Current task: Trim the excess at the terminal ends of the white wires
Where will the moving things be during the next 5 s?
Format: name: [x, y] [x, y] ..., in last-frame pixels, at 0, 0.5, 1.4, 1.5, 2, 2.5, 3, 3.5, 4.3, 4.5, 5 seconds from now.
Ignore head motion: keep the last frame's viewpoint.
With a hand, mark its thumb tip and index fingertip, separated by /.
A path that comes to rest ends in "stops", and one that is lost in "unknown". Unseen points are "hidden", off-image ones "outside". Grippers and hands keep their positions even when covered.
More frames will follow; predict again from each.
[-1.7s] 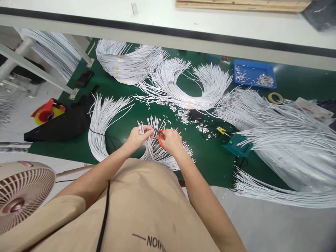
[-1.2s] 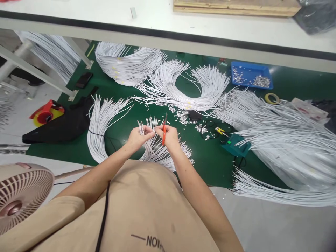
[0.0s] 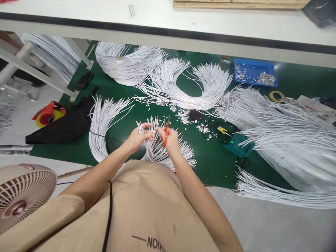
orange-handled scissors: [166, 132] [161, 137] [176, 131] [180, 131] [161, 132] [162, 137] [159, 138] [162, 138] [166, 132] [166, 131] [171, 130]
left hand: [153, 133]/[154, 126] [153, 132]/[156, 127] [154, 135]/[155, 127] [154, 135]/[155, 127] [154, 138]/[154, 129] [155, 135]/[154, 132] [154, 136]/[153, 134] [155, 133]/[155, 135] [157, 134]/[155, 136] [156, 135]/[155, 130] [155, 136]/[157, 129]
right hand: [158, 128]/[157, 133] [162, 136]/[163, 138] [171, 125]/[169, 125] [176, 125]/[175, 122] [153, 130]/[153, 131] [156, 134]/[158, 137] [159, 138]/[162, 140] [159, 136]/[161, 139] [156, 131]/[155, 131] [157, 131]/[155, 131] [166, 126]/[164, 124]

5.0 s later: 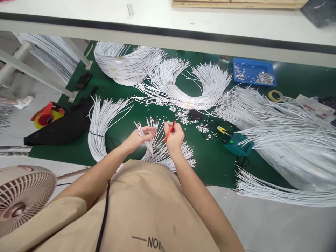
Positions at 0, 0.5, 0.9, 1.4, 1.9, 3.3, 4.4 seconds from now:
orange-handled scissors: [171, 130] [155, 133] [161, 134] [159, 135] [165, 132] [180, 140] [145, 137]
small bunch of white wires: [141, 132] [141, 132] [140, 130] [140, 131] [139, 132] [149, 140] [123, 127]
left hand: [154, 136]/[156, 129] [153, 137]/[153, 129] [151, 132]/[151, 129] [153, 133]/[151, 131] [154, 134]/[152, 133] [158, 145]/[156, 137] [134, 130]/[137, 128]
right hand: [165, 126]/[163, 124] [152, 130]/[151, 132] [156, 133]/[157, 135] [160, 136]/[162, 138] [156, 132]/[156, 132] [174, 135]/[170, 132] [139, 136]/[143, 139]

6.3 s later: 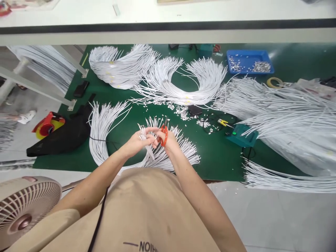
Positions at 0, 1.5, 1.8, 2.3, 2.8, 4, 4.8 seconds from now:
small bunch of white wires: [144, 134] [143, 124] [143, 125] [147, 129] [149, 129] [150, 127] [143, 123]
left hand: [155, 137]/[158, 129] [156, 127]/[156, 122] [157, 129]/[156, 124] [161, 134]/[160, 124] [163, 131]/[162, 125] [159, 132]/[157, 126] [156, 128]/[150, 126]
right hand: [155, 130]/[155, 133] [163, 131]/[164, 131] [165, 131]/[167, 134] [159, 128]/[157, 129] [173, 133]/[172, 133] [158, 129]/[157, 128] [159, 133]/[162, 135]

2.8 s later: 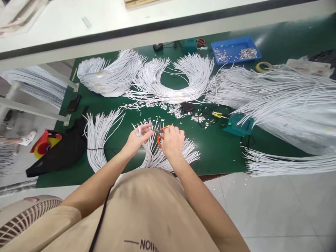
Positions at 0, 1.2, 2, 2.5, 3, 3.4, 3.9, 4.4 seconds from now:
orange-handled scissors: [160, 134] [156, 131] [156, 134] [155, 136] [156, 136] [156, 128] stops
small bunch of white wires: [139, 132] [142, 130] [134, 128] stops
left hand: [153, 132]/[152, 126] [150, 134]/[149, 128] [147, 130]/[142, 130] stops
right hand: [165, 133]/[165, 133] [151, 131]/[150, 130] [153, 134]/[157, 137] [153, 136]/[157, 138] [152, 134]/[153, 136] [146, 126]/[146, 129] stops

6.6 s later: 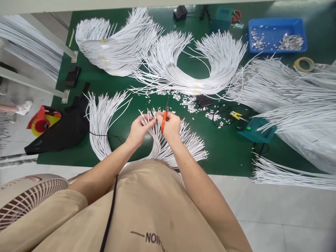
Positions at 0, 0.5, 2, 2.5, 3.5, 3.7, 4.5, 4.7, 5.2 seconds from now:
orange-handled scissors: [165, 117] [168, 120] [170, 123] [171, 124] [173, 120] [156, 118] [166, 124] [164, 125] [163, 127]
left hand: [156, 120]/[153, 120] [158, 122]/[155, 119] [159, 125]/[158, 124] [158, 126]/[157, 119] [156, 125]/[157, 120] [158, 128]/[159, 123] [158, 125]/[156, 121] [159, 125]/[157, 122] [157, 124]/[157, 127]
right hand: [157, 114]/[156, 115] [158, 117]/[157, 121] [161, 121]/[159, 120] [160, 122]/[160, 125] [168, 115]/[165, 115] [153, 117]/[153, 118] [162, 125]/[165, 127] [163, 126]/[166, 129] [161, 128]/[165, 130]

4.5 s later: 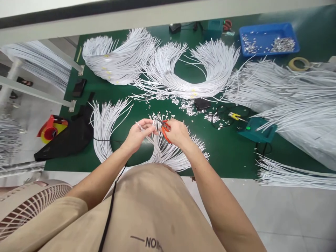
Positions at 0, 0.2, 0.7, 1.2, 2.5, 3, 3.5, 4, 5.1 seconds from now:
orange-handled scissors: [164, 127] [163, 128] [161, 129] [165, 126] [168, 126] [174, 121] [160, 126] [163, 128] [165, 131]
right hand: [160, 128]/[164, 130] [161, 128]/[164, 131] [160, 131]/[164, 132] [159, 125]/[158, 125] [161, 121]/[159, 122] [169, 117]/[166, 113] [156, 125]/[156, 127] [158, 126]/[157, 127] [162, 130]/[163, 133]

